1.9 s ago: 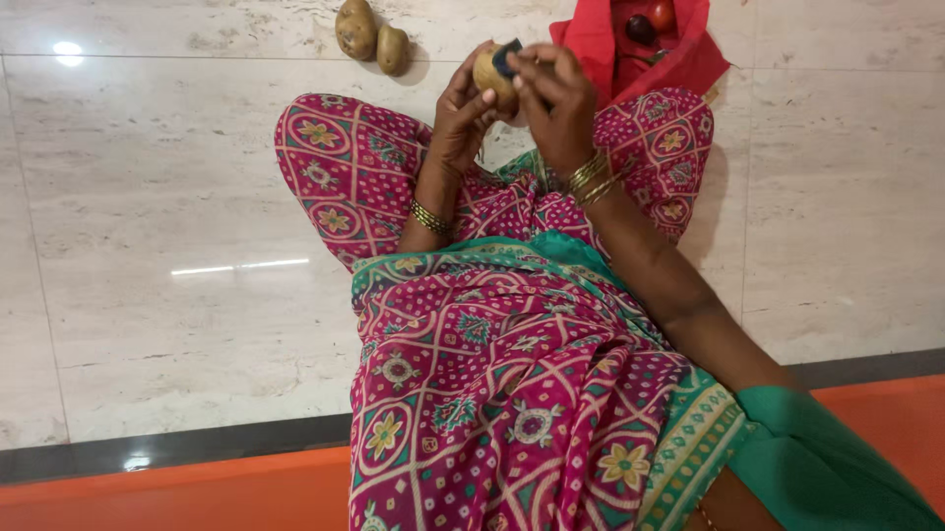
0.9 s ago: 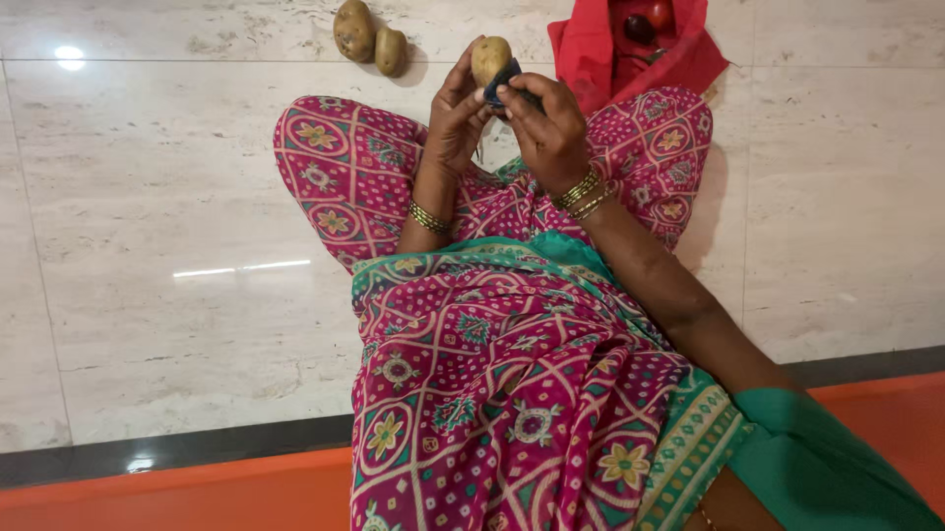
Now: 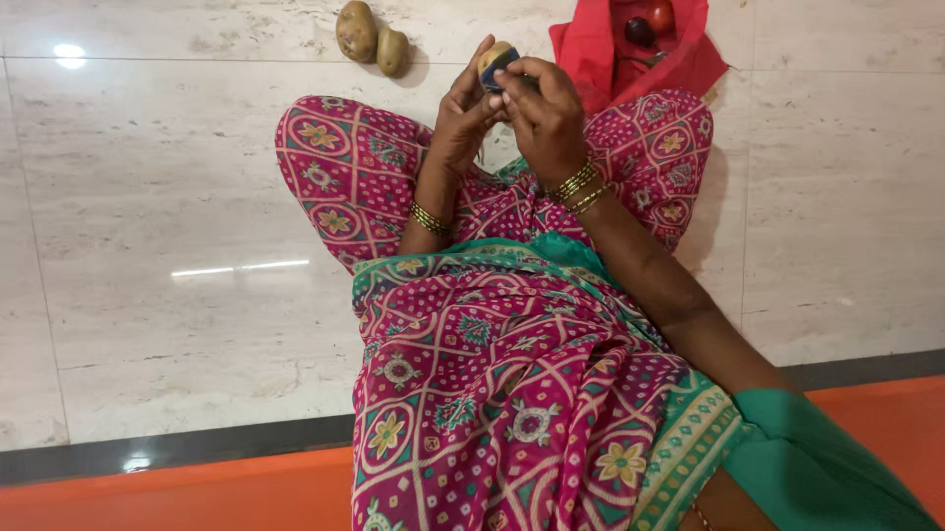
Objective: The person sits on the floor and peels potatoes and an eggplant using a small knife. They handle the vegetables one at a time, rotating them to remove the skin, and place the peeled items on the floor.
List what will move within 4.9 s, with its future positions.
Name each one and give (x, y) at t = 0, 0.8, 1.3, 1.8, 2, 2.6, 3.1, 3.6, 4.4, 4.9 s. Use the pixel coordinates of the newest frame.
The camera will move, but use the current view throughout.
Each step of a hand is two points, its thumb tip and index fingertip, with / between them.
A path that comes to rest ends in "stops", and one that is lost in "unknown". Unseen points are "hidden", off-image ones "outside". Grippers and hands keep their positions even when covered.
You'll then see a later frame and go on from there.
small dark blue peeler: (515, 77) (532, 89) (529, 67) (515, 79) (521, 55) (521, 84) (538, 55) (527, 81) (537, 75) (521, 64)
left hand: (504, 97)/(488, 39) (504, 107)/(486, 48) (505, 111)/(492, 48) (500, 105)/(489, 49) (504, 110)/(493, 51) (485, 91)/(485, 40) (489, 95)/(495, 46) (481, 85)/(471, 34) (488, 92)/(476, 36) (500, 104)/(495, 47)
right hand: (510, 95)/(499, 71) (525, 87)/(522, 67) (524, 65)/(521, 45) (512, 92)/(504, 69) (519, 59)/(510, 36) (516, 96)/(509, 72) (537, 54)/(531, 33) (522, 94)/(518, 71) (531, 72)/(528, 48) (518, 70)/(511, 48)

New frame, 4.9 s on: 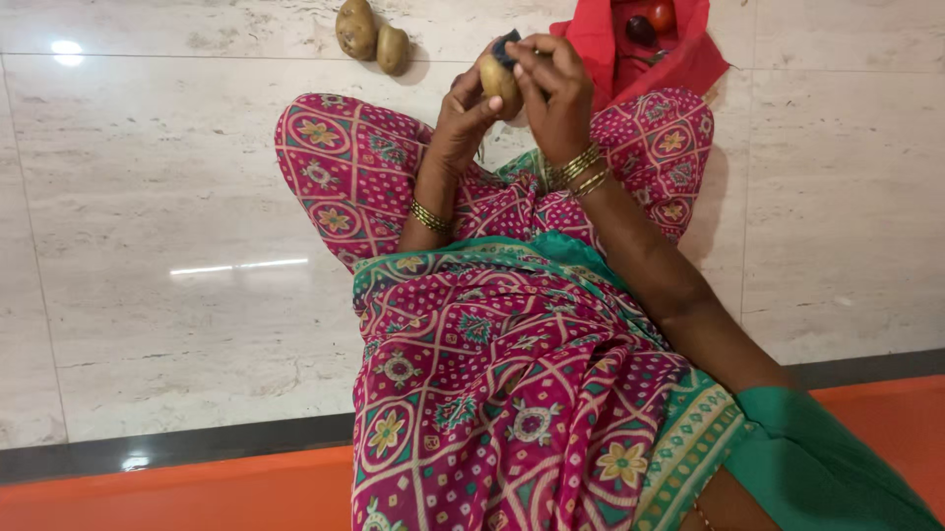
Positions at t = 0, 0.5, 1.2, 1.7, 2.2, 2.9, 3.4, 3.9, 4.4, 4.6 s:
yellow-brown potato: (501, 81) (483, 65) (487, 66) (502, 82) (494, 71) (491, 70) (517, 100) (507, 92) (498, 79) (500, 80)
small dark blue peeler: (523, 60) (521, 86) (525, 84) (535, 77) (521, 88) (521, 96) (546, 86) (529, 86) (538, 101) (526, 89)
left hand: (501, 102)/(497, 43) (482, 84)/(474, 34) (482, 88)/(475, 35) (495, 99)/(498, 46) (490, 94)/(490, 42) (493, 91)/(481, 35) (513, 122)/(512, 63) (512, 115)/(505, 55) (495, 101)/(485, 43) (509, 113)/(496, 57)
right hand: (520, 67)/(512, 44) (516, 96)/(511, 72) (520, 97)/(514, 74) (530, 76)/(527, 52) (517, 101)/(508, 77) (519, 107)/(514, 84) (545, 81)/(540, 62) (525, 102)/(520, 81) (531, 98)/(529, 78) (521, 106)/(516, 85)

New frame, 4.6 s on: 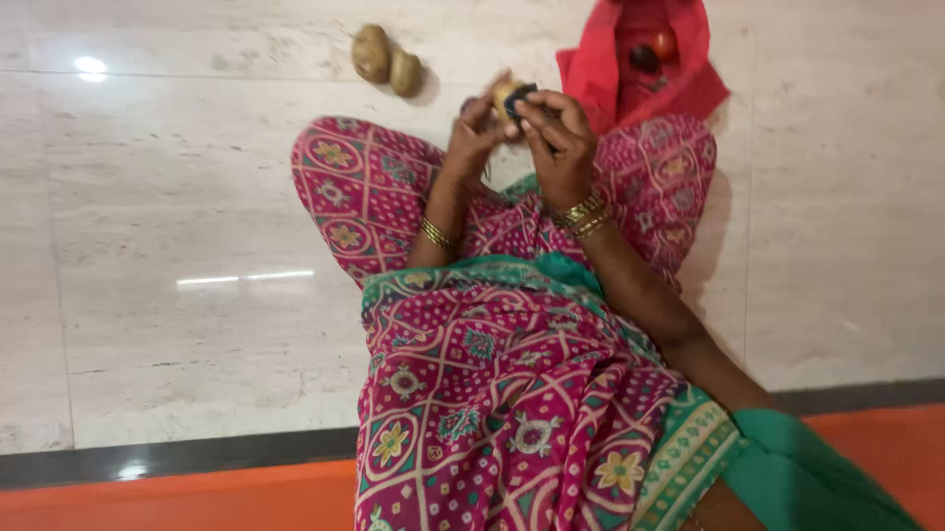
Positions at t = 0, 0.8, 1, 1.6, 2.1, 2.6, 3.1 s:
yellow-brown potato: (508, 99) (553, 75) (560, 83) (567, 93) (563, 88) (547, 70) (561, 80)
small dark blue peeler: (533, 108) (583, 65) (586, 65) (594, 81) (590, 98) (571, 109) (571, 125)
left hand: (516, 130)/(504, 76) (551, 95)/(554, 41) (553, 101)/(558, 51) (563, 115)/(565, 59) (565, 113)/(560, 56) (550, 94)/(538, 39) (561, 107)/(554, 46)
right hand: (528, 123)/(524, 104) (578, 68)/(575, 49) (587, 62)/(580, 45) (596, 80)/(596, 60) (589, 98)/(591, 76) (571, 105)/(573, 85) (583, 104)/(579, 84)

